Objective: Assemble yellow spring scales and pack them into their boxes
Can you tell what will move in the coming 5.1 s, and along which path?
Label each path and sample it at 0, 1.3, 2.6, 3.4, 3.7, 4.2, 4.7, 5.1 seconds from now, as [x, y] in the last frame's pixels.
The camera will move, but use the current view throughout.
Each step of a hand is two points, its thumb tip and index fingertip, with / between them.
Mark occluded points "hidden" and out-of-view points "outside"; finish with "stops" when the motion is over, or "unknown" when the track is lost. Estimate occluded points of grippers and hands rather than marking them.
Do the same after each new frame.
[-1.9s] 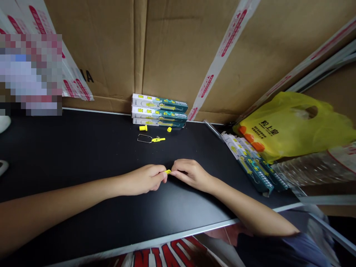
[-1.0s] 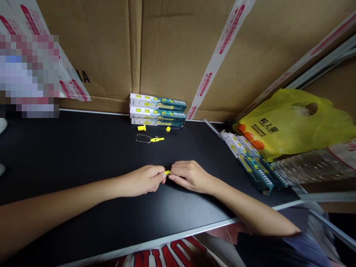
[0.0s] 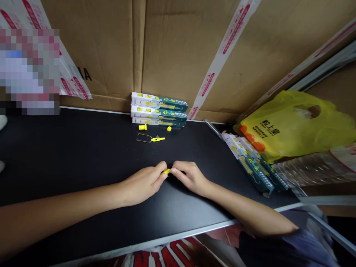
yellow plunger rod with spring: [166, 171] [168, 172] [167, 172] [167, 172] [167, 172] [167, 172] [170, 162] [173, 154]
metal S-shaped hook: hidden [171, 177] [169, 178] hidden hidden hidden [135, 205] hidden
left hand: [167, 175]/[162, 180] [170, 173]/[164, 182] [170, 174]/[164, 184] [168, 173]/[168, 184] [168, 173]/[168, 184] [172, 174]/[165, 181] [173, 174]/[179, 167] [175, 172]/[176, 161]
right hand: [171, 171]/[175, 179] [173, 179]/[176, 180] [171, 179]/[175, 182] [169, 171]/[172, 179] [169, 169]/[173, 177] [169, 168]/[173, 176] [172, 171]/[178, 177] [171, 183]/[170, 176]

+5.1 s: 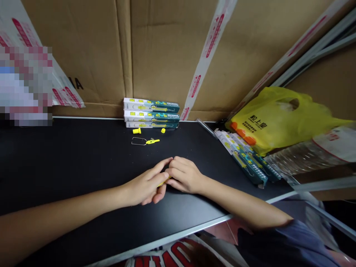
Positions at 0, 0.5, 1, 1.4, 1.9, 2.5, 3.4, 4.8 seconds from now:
yellow plunger rod with spring: [167, 154] [170, 144] [164, 158] [149, 150] [153, 155] [152, 157] [168, 161] [163, 166]
metal S-shaped hook: hidden hidden hidden [163, 167] [146, 184] [140, 181] hidden hidden
left hand: [170, 172]/[172, 161] [160, 154]/[156, 147] [168, 163]/[166, 159] [151, 147]/[152, 148] [159, 153]/[155, 154] [158, 154]/[161, 155] [171, 166]/[167, 175] [165, 167]/[166, 168]
right hand: [167, 183]/[166, 176] [185, 143]/[184, 151] [164, 174]/[167, 175] [163, 173]/[166, 174] [165, 171]/[166, 173] [171, 161]/[163, 162] [177, 152]/[172, 154] [173, 142]/[169, 141]

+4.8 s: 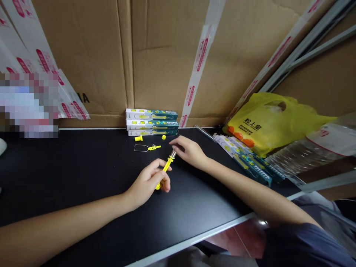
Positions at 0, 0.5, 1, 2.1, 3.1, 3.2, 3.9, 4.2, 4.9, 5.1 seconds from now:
yellow plunger rod with spring: [166, 168] [164, 163] [158, 162] [168, 168] [169, 173] [168, 173] [170, 173] [177, 186] [155, 184] [155, 184]
metal S-shaped hook: hidden hidden [141, 205] [139, 212] hidden hidden [135, 213] [138, 212] [143, 212] [143, 213]
yellow slotted connector: [154, 148] [154, 148] [156, 151] [179, 167] [177, 172] [177, 172] [175, 171] [187, 178] [172, 159] [171, 160]
left hand: [168, 170]/[169, 171] [163, 163]/[166, 163] [160, 164]/[163, 161] [169, 169]/[172, 174] [171, 175]/[172, 179] [171, 175]/[173, 179] [172, 173]/[171, 185] [178, 185]/[175, 196] [170, 168]/[171, 171] [170, 168]/[170, 171]
right hand: [174, 146]/[170, 146] [159, 149]/[161, 150] [159, 152]/[159, 152] [177, 164]/[176, 169] [177, 168]/[178, 178] [177, 169]/[179, 179] [177, 172]/[176, 177] [182, 164]/[176, 165] [190, 144]/[188, 141] [205, 135]/[207, 131]

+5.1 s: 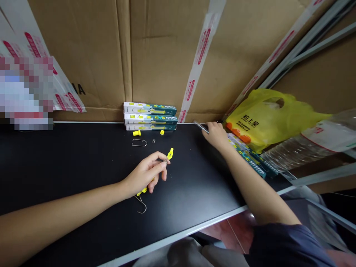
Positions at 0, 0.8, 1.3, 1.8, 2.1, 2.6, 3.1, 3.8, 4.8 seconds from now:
yellow plunger rod with spring: [153, 178] [151, 177] [149, 172] [146, 177] [146, 177] [143, 187] [151, 191] [155, 198] [169, 169]
metal S-shaped hook: [142, 205] [142, 205] [144, 200] [149, 207] [149, 207] [132, 209] [142, 217] [150, 220] [154, 191]
yellow slotted connector: [170, 154] [175, 155] [169, 154] [157, 154] [159, 152] [169, 160] [172, 160] [177, 160] [197, 145]
clear plastic scale tube: [202, 128] [194, 132] [201, 133] [190, 146] [190, 144] [181, 147] [182, 149] [180, 153] [196, 142]
left hand: [168, 163]/[168, 165] [166, 160]/[167, 160] [162, 153]/[162, 153] [158, 152]/[153, 153] [159, 151]/[153, 153] [164, 165]/[165, 155] [164, 179]/[169, 146] [175, 183]/[176, 140] [173, 162]/[172, 150]
right hand: [204, 131]/[206, 127] [193, 133]/[189, 127] [198, 133]/[201, 132] [187, 143]/[189, 143] [187, 141]/[187, 143] [181, 151]/[178, 146] [183, 150]/[178, 146] [184, 153]/[176, 153] [180, 162]/[177, 155]

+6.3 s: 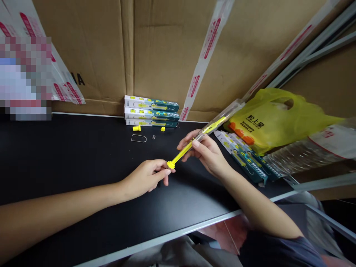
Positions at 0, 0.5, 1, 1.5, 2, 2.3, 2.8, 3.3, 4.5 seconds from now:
yellow slotted connector: [214, 125] [216, 123] [221, 128] [219, 125] [218, 124] [215, 125] [207, 126] [207, 134] [211, 137]
clear plastic scale tube: [216, 124] [205, 133] [201, 141] [199, 140] [199, 139] [196, 141] [193, 142] [194, 147] [192, 146]
left hand: [172, 170]/[174, 173] [173, 169]/[175, 176] [172, 169]/[173, 177] [172, 171]/[173, 177] [174, 172]/[170, 179] [173, 173]/[168, 181] [173, 172]/[173, 180] [169, 170]/[169, 178] [171, 167]/[164, 164]
right hand: [192, 142]/[188, 140] [184, 155]/[180, 151] [181, 158]/[183, 152] [180, 160]/[184, 155] [176, 162]/[181, 156] [173, 165]/[178, 160] [173, 161]/[178, 159] [175, 158]/[181, 158] [171, 154]/[171, 154]

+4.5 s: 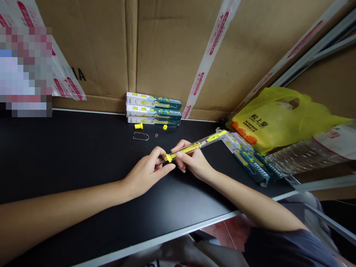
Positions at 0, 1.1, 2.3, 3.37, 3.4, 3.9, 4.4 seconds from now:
yellow plunger rod with spring: [185, 151] [168, 140] [166, 138] [166, 138] [166, 138] [167, 141] [165, 141]
yellow slotted connector: [216, 136] [201, 124] [196, 131] [196, 132] [195, 132] [197, 134] [196, 136]
clear plastic scale tube: [196, 145] [180, 134] [176, 136] [176, 136] [176, 136] [177, 138] [177, 139]
left hand: [174, 166]/[167, 163] [158, 143]/[156, 155] [155, 138]/[151, 149] [156, 138]/[152, 150] [156, 138]/[152, 150] [158, 143]/[160, 144] [159, 140]/[154, 149]
right hand: [175, 153]/[174, 153] [165, 145]/[162, 140] [206, 128]/[206, 128] [204, 132]/[205, 131] [204, 132]/[205, 132] [203, 132]/[206, 132] [206, 134]/[207, 135]

